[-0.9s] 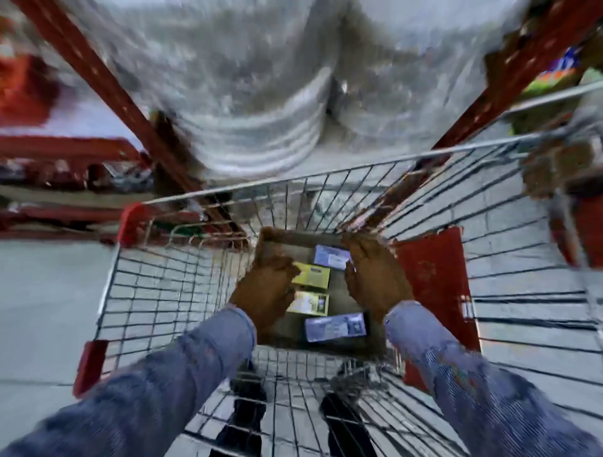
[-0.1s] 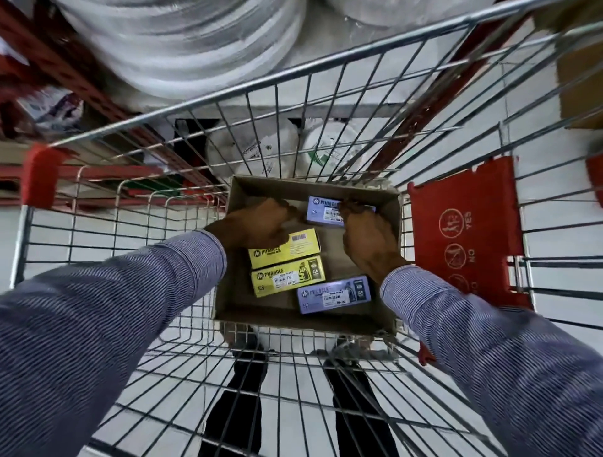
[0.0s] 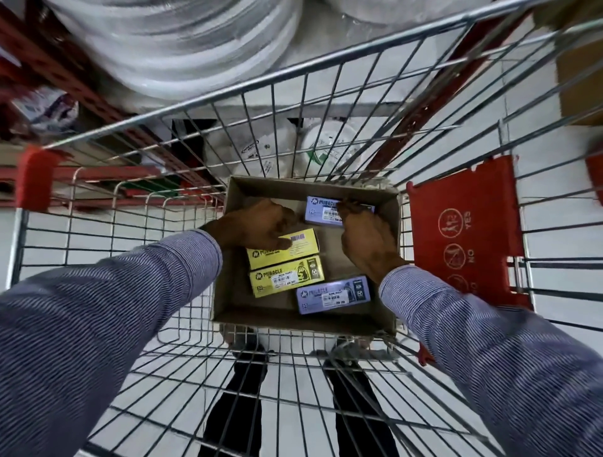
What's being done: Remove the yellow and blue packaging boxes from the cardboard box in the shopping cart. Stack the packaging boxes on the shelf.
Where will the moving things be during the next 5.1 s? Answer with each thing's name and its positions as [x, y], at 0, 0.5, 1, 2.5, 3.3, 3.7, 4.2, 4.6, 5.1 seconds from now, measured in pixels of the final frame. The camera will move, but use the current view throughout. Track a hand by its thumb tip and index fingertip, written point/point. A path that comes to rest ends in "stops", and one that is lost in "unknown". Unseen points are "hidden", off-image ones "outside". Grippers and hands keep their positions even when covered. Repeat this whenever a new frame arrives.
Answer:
yellow packaging box: [283, 248] [284, 241] [281, 231] hidden hidden hidden hidden hidden hidden
left hand: [289, 244]/[292, 225] [281, 259]/[290, 230] [282, 227]/[288, 222] unknown

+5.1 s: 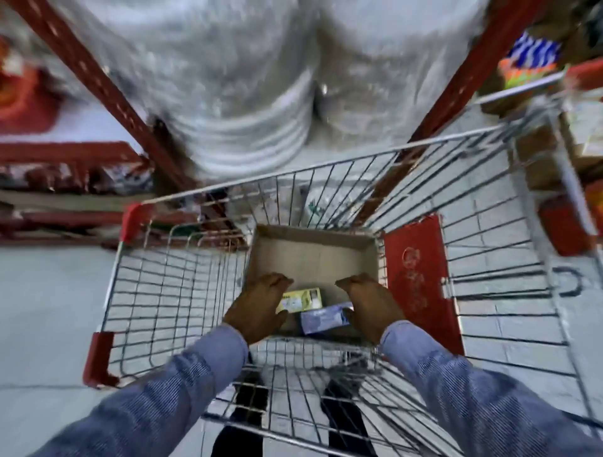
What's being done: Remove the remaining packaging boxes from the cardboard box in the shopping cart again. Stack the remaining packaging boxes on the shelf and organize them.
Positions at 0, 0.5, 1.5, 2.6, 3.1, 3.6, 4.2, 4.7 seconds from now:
left hand: [287, 310]/[290, 275] [288, 318]/[291, 294] unknown
right hand: [348, 305]/[339, 280] [336, 321]/[331, 311] unknown

